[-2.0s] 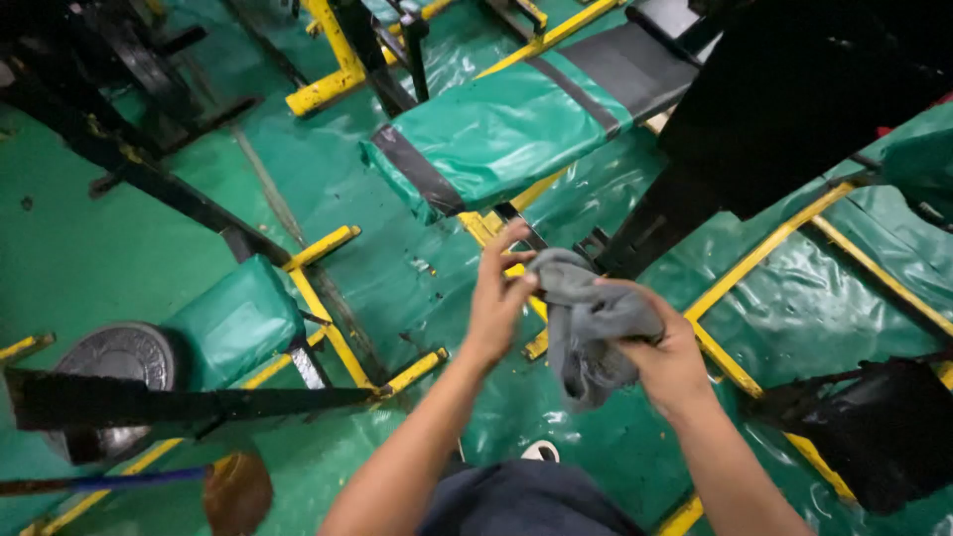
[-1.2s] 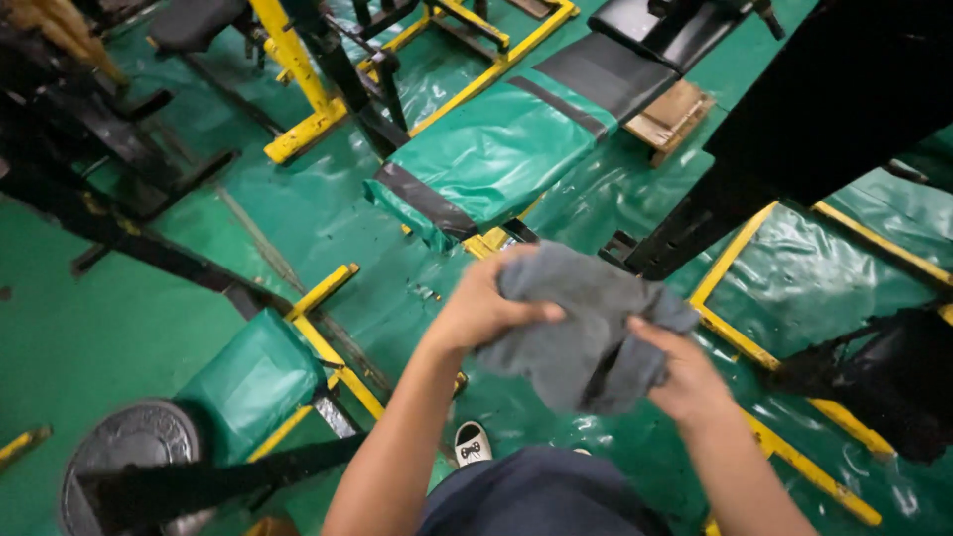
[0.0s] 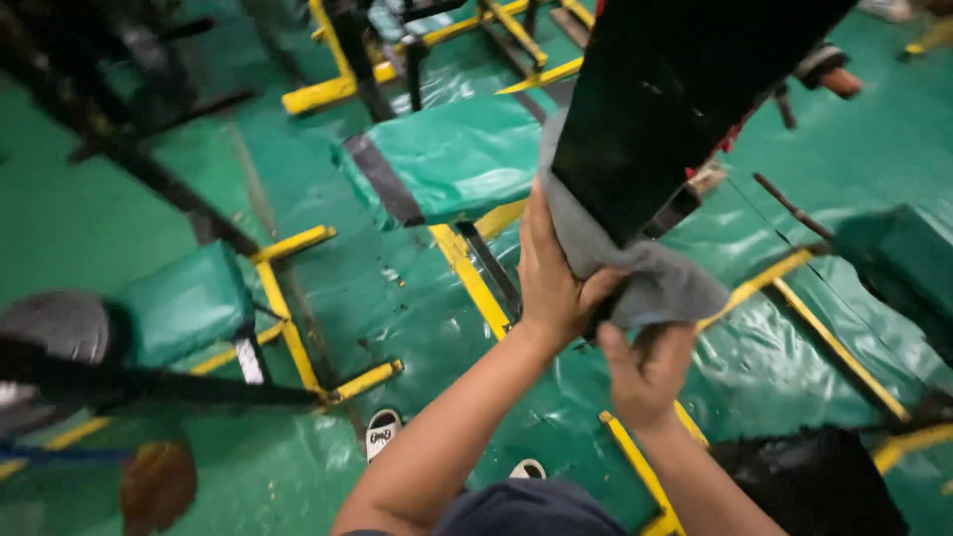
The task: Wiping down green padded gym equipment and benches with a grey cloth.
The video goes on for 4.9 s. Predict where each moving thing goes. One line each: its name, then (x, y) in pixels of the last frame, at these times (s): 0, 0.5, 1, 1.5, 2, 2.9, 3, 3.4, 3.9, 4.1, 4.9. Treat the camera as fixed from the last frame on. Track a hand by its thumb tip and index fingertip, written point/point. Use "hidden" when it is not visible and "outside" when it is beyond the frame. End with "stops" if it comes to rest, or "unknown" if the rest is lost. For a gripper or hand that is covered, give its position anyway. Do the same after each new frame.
grey cloth: (633, 268) (600, 290) (571, 304) (559, 295) (577, 393) (649, 244) (632, 293) (633, 266) (764, 198) (655, 236) (596, 306)
left hand: (626, 270)/(522, 194) (590, 297)/(528, 226) (563, 314)/(517, 244) (556, 310)/(515, 243) (551, 439)/(491, 315) (589, 277)/(527, 194) (581, 266)/(531, 183) (587, 257)/(551, 176) (586, 248)/(554, 175) (556, 265)/(562, 196) (574, 280)/(567, 223)
right hand: (607, 328)/(660, 281) (594, 342)/(648, 296) (559, 340)/(597, 300) (542, 343)/(586, 297) (602, 411)/(600, 361) (661, 225)/(673, 164) (643, 205)/(650, 175) (639, 201)/(637, 158) (692, 278)/(748, 241) (620, 283)/(610, 263) (593, 354)/(584, 316)

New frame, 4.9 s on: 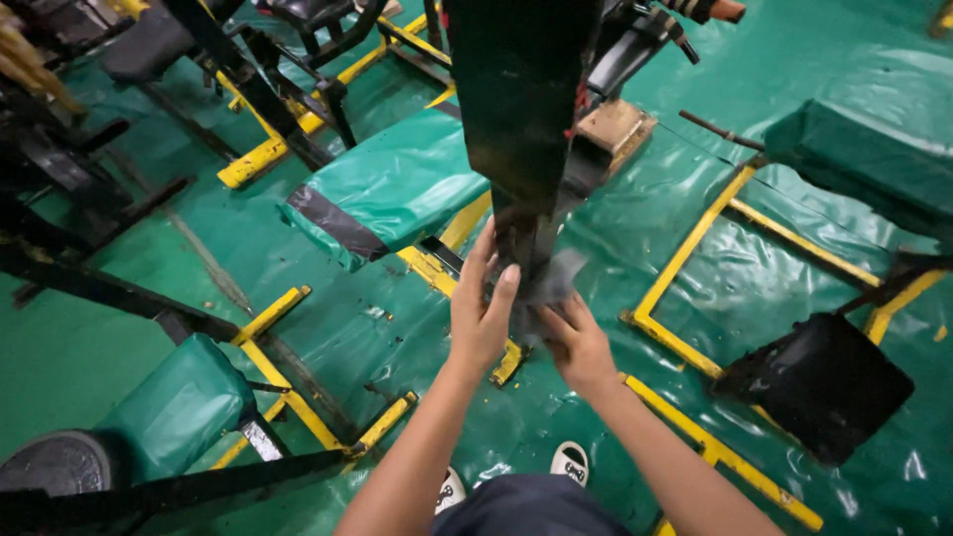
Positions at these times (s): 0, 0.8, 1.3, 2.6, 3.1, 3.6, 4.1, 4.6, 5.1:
grey cloth: (551, 286) (608, 282) (630, 292) (623, 271) (607, 334) (550, 353) (533, 311) (549, 303) (635, 359)
left hand: (512, 268)/(490, 220) (547, 291)/(529, 241) (541, 288)/(529, 244) (505, 276)/(486, 233) (460, 272)/(492, 247) (465, 278)/(495, 258) (462, 292)/(493, 273) (494, 289)/(484, 226) (588, 340)/(588, 293)
right hand: (564, 331)/(542, 298) (599, 343)/(591, 301) (609, 345)/(623, 312) (590, 341)/(615, 295) (577, 369)/(609, 329) (536, 377)/(550, 339) (510, 358)/(502, 318) (531, 336)/(561, 289) (665, 382)/(653, 344)

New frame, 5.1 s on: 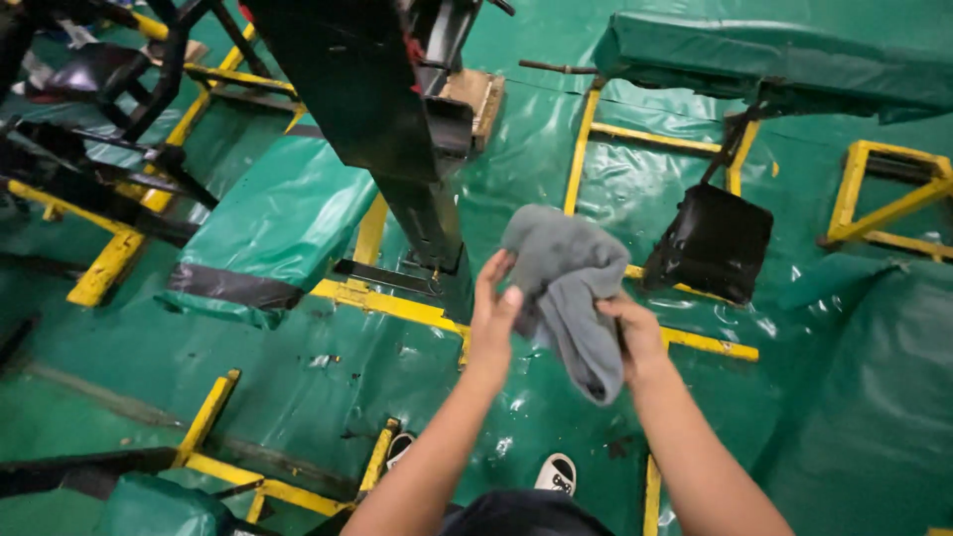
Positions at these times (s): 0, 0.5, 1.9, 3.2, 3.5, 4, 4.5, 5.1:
grey cloth: (569, 295) (539, 303) (514, 289) (502, 197) (539, 267) (514, 239) (524, 242) (518, 260)
left hand: (523, 295)/(504, 253) (508, 287)/(506, 279) (461, 306)/(422, 272) (445, 255)/(352, 204) (454, 279)/(361, 231) (477, 278)/(408, 227) (485, 285)/(409, 241) (473, 298)/(404, 238)
right hand: (601, 304)/(577, 276) (618, 284)/(559, 285) (505, 307)/(520, 277) (510, 212)/(549, 134) (561, 257)/(576, 194) (497, 231)/(492, 180) (511, 275)/(503, 198) (502, 293)/(522, 231)

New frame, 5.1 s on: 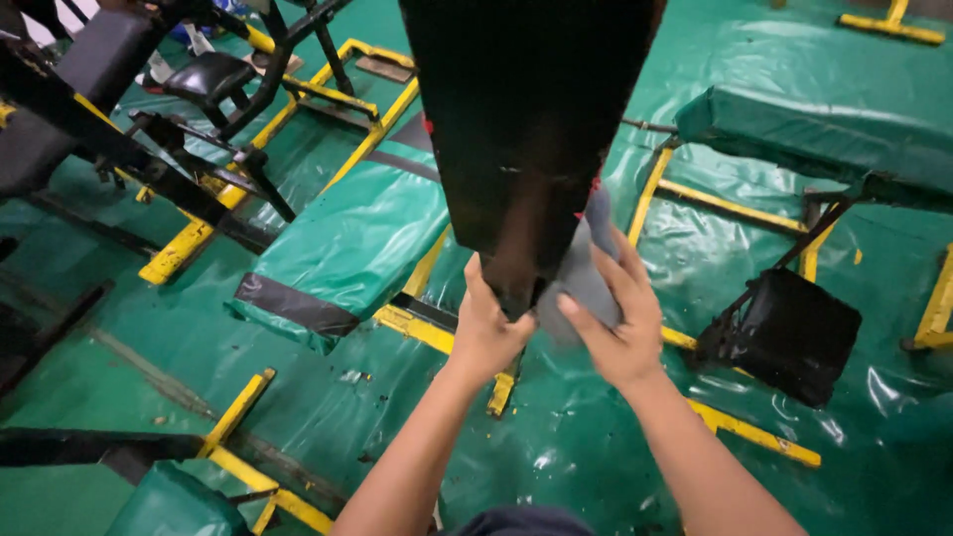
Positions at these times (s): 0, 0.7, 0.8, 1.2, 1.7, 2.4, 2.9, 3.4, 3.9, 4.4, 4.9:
grey cloth: (582, 275) (562, 298) (564, 312) (530, 273) (598, 270) (574, 271) (535, 301) (528, 272) (605, 191) (582, 94) (571, 385)
left hand: (530, 309)/(477, 245) (551, 296)/(480, 239) (550, 298)/(483, 243) (504, 292)/(465, 241) (533, 299)/(482, 252) (532, 313)/(496, 249) (509, 351)/(506, 254) (497, 319)/(487, 256) (517, 275)/(489, 190) (480, 246)/(494, 170) (522, 375)/(511, 335)
right hand: (563, 304)/(589, 250) (553, 326)/(573, 288) (557, 329)/(574, 295) (542, 308)/(543, 269) (593, 278)/(630, 245) (585, 252)/(586, 213) (524, 335)/(532, 306) (532, 304)/(517, 270) (587, 246)/(593, 192) (551, 180)/(553, 88) (578, 390)/(578, 349)

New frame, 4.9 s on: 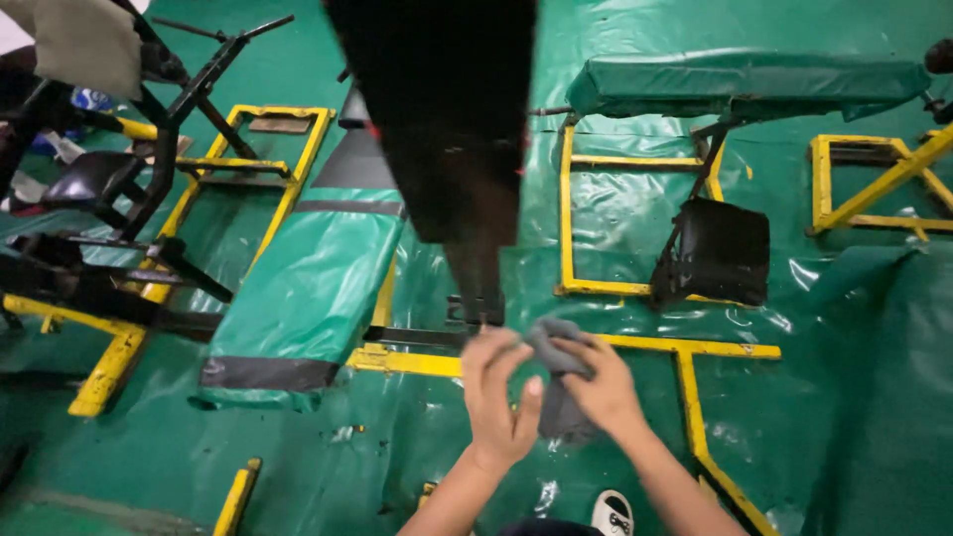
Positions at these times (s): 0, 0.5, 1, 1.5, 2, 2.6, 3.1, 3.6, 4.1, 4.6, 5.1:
grey cloth: (563, 375) (634, 361) (609, 319) (618, 233) (617, 163) (630, 157) (641, 134) (639, 119) (640, 119) (649, 129) (694, 223)
left hand: (527, 376)/(507, 343) (632, 344)/(616, 328) (585, 296)/(565, 284) (577, 226)/(566, 226) (578, 143)/(568, 141) (600, 142)/(580, 146) (641, 128)/(606, 132) (640, 124)/(618, 115) (644, 121)/(621, 109) (623, 133)/(606, 132) (662, 198)/(658, 214)
right hand: (570, 379)/(560, 341) (669, 358)/(680, 310) (610, 298)/(603, 301) (650, 213)/(651, 196) (656, 138)/(654, 128) (653, 156)/(652, 153) (650, 139)/(653, 126) (644, 139)/(639, 125) (640, 143)/(640, 127) (669, 128)/(679, 110) (724, 209)/(722, 211)

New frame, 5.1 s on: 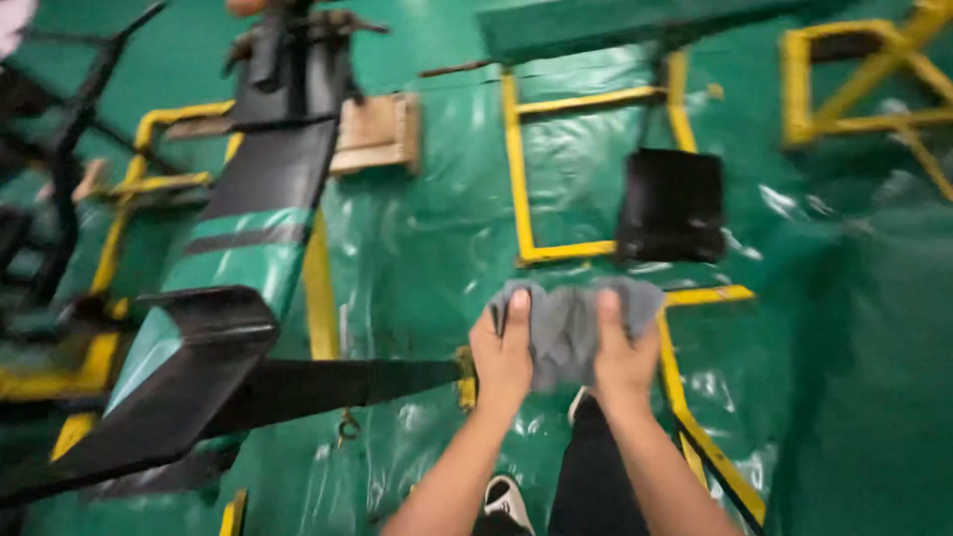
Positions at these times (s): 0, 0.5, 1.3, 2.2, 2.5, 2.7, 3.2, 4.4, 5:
grey cloth: (570, 328) outside outside (944, 310) (952, 311) (941, 303) outside (951, 321) (906, 361)
left hand: (521, 309)/(529, 316) (678, 505)/(665, 466) (903, 327)/(853, 278) (886, 291)/(862, 278) (907, 290)/(913, 258) (892, 318)/(883, 279) (908, 332)/(897, 292) (898, 320)/(884, 270) (849, 353)/(831, 307)
right hand: (604, 306)/(609, 298) outside outside (908, 303)/(917, 273) (915, 300)/(925, 267) (906, 316)/(925, 267) (919, 331)/(928, 284) (919, 327)/(946, 274) (864, 373)/(883, 324)

